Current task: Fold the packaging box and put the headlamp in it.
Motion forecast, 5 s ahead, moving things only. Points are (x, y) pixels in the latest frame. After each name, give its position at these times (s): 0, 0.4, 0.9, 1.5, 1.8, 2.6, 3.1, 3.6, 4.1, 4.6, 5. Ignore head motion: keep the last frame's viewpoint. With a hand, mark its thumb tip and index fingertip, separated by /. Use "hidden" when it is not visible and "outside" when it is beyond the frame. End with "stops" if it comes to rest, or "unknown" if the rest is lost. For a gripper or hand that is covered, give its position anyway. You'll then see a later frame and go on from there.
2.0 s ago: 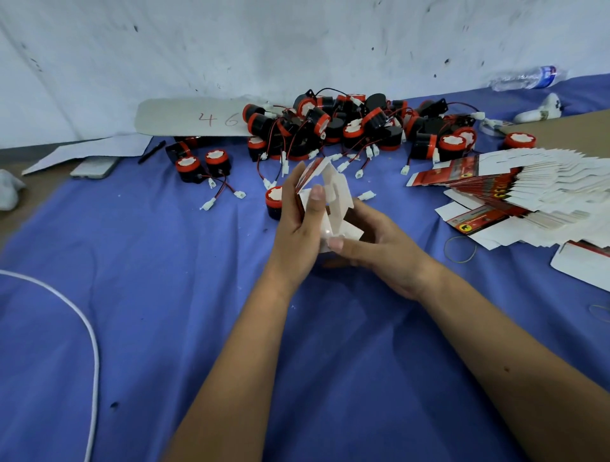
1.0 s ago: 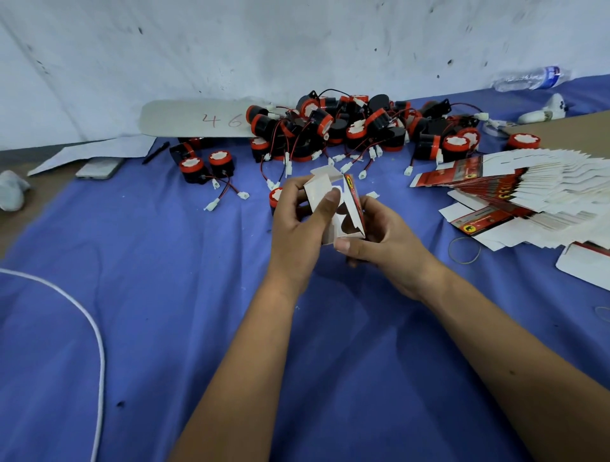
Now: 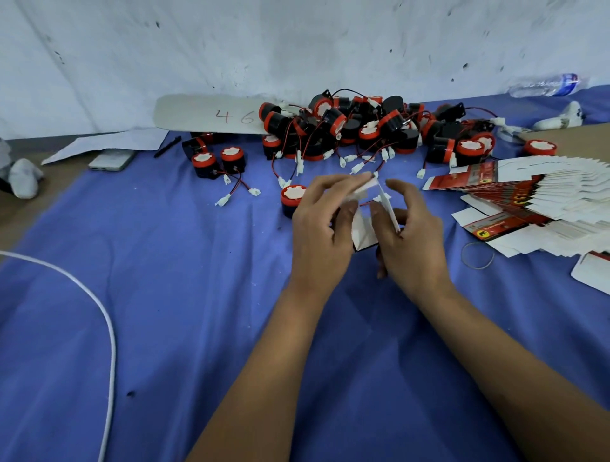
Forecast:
red and white packaging box: (368, 214) (366, 212) (369, 210) (372, 213) (369, 212) (376, 217) (372, 209) (344, 230) (260, 222) (290, 227) (308, 236)
red and black headlamp: (294, 199) (294, 199) (294, 199) (294, 199) (294, 199) (294, 199) (294, 199) (294, 199) (294, 199) (312, 180) (304, 210)
left hand: (344, 198)/(361, 174) (335, 197)/(356, 173) (362, 212)/(377, 187) (375, 238)/(353, 177) (379, 235)/(360, 177) (383, 247)/(369, 186) (383, 248)/(364, 187) (338, 213)/(328, 197) (219, 227)/(220, 207) (261, 231)/(268, 223) (288, 227)/(302, 216)
right hand: (376, 202)/(384, 182) (370, 218)/(368, 172) (372, 199)/(370, 178) (380, 199)/(378, 180) (375, 206)/(367, 192) (380, 204)/(378, 196) (379, 224)/(389, 208) (336, 271)/(333, 255) (285, 219)/(324, 182) (305, 195)/(318, 167) (300, 222)/(314, 199)

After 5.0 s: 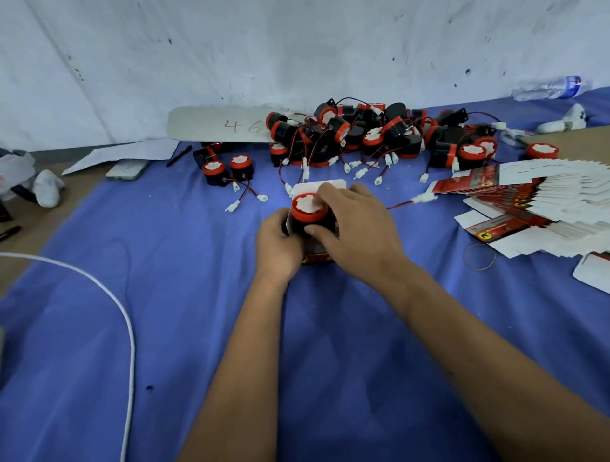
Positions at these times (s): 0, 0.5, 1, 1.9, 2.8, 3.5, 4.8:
red and white packaging box: (315, 240) (318, 236) (326, 239) (339, 238) (334, 235) (336, 234) (346, 233)
red and black headlamp: (310, 215) (316, 232) hidden hidden hidden hidden hidden
left hand: (295, 231)/(309, 221) (307, 230)/(319, 216) (320, 228)/(318, 220) (321, 231)/(320, 221) (330, 224)/(320, 218) (330, 217)/(322, 224) (321, 223)/(333, 221)
right hand: (306, 226)/(319, 205) (328, 227)/(324, 226) (336, 221)/(335, 224) (335, 226)/(337, 224) (348, 217)/(340, 225) (311, 208)/(318, 215) (343, 249)/(339, 257)

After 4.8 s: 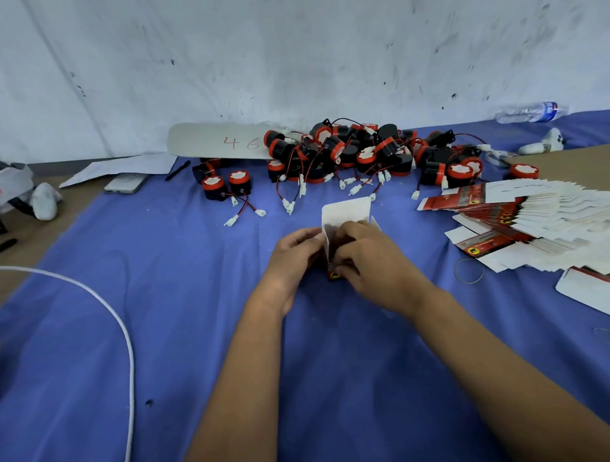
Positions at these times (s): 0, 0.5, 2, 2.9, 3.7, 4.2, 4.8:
red and white packaging box: (343, 248) (355, 252) (356, 251) (348, 272) (353, 265) (349, 256) (351, 260)
left hand: (319, 238)/(330, 236) (342, 242)/(335, 242) (340, 244)/(340, 226) (323, 252)/(343, 251) (346, 288)/(344, 257) (340, 276)/(340, 251) (341, 283)/(337, 232)
right hand: (340, 263)/(337, 271) (369, 228)/(362, 239) (369, 244)/(381, 240) (358, 263)/(348, 254) (356, 277)/(350, 251) (350, 266)/(347, 242) (349, 262)/(352, 248)

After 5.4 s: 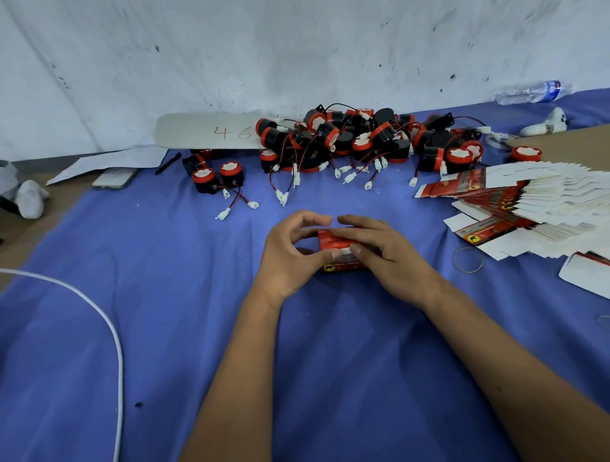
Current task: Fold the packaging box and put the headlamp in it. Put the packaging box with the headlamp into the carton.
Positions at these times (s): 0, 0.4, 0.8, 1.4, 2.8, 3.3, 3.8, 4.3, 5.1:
red and white packaging box: (342, 251) (344, 248) (344, 247) (402, 247) hidden hidden hidden hidden hidden
red and white packaging box: (463, 182) (463, 182) (463, 182) (463, 182) (463, 182) (480, 175) (454, 132) (343, 258) (364, 209)
left hand: (343, 250)/(328, 227) (336, 257)/(337, 241) (338, 260)/(339, 249) (401, 252)/(404, 243) outside (458, 200)/(459, 202) (381, 159)/(389, 168) (311, 236)/(326, 239) (364, 248)/(328, 182)
right hand: (352, 247)/(332, 231) (360, 248)/(350, 235) (368, 256)/(350, 242) (405, 251)/(419, 249) outside (481, 194)/(479, 187) (513, 126)/(501, 117) (369, 222)/(355, 213) (374, 200)/(347, 209)

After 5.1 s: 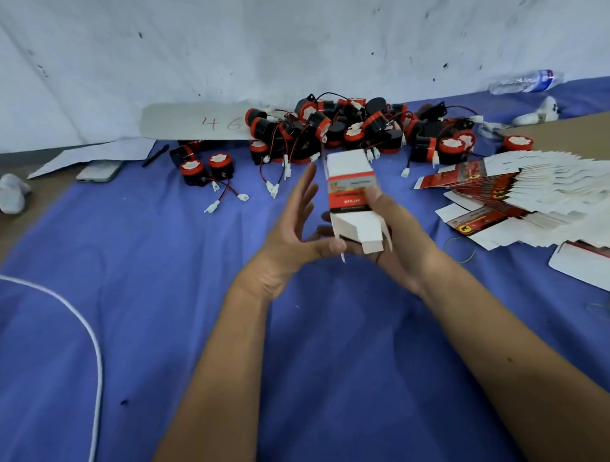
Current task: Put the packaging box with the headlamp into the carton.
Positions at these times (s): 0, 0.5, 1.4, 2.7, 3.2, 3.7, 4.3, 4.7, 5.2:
red and white packaging box: (355, 200) (333, 220) (336, 210) (350, 211) (337, 196) (352, 193) (348, 209) (348, 212) (359, 214)
left hand: (354, 239)/(318, 172) (334, 222)/(308, 160) (337, 210)/(329, 171) (324, 209)/(344, 193) (340, 223)/(345, 197) (352, 220)/(358, 187) (339, 214)/(337, 178) (355, 236)/(338, 175) (355, 236)/(355, 184)
right hand: (364, 190)/(337, 199) (351, 195)/(309, 222) (338, 224)/(328, 208) (356, 209)/(348, 189) (361, 190)/(351, 205) (394, 171)/(340, 191) (348, 200)/(347, 210) (347, 206)/(341, 206) (355, 205)/(354, 214)

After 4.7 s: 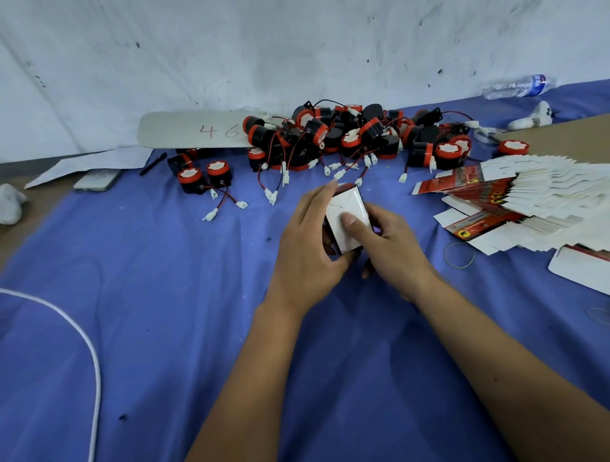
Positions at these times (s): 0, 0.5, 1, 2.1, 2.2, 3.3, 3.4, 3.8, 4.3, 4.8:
red and white packaging box: (347, 219) (358, 220) (354, 217) (337, 226) (338, 225) (324, 198) (304, 208) (279, 231) (297, 253) (298, 249)
red and black headlamp: (420, 154) (420, 154) (420, 154) (420, 154) (420, 154) (376, 203) (368, 220) (337, 270) (283, 233) (294, 230)
red and black headlamp: (448, 154) (448, 154) (448, 154) (448, 154) (448, 154) (437, 164) (429, 168) stops
left hand: (355, 243)/(337, 182) (355, 243)/(353, 191) (351, 247)/(344, 197) (337, 219)/(326, 224) (319, 227)/(318, 229) (301, 209)/(299, 200) (280, 223)/(282, 214) (252, 247)/(260, 242) (280, 241)/(280, 236) (275, 224)/(287, 249)
right hand: (346, 213)/(340, 213) (354, 212)/(353, 221) (354, 233)/(361, 217) (351, 259)/(340, 250) (343, 263)/(335, 253) (363, 205)/(386, 181) (355, 222)/(385, 211) (304, 211)/(350, 224) (267, 250)/(280, 226) (285, 243)/(302, 211)

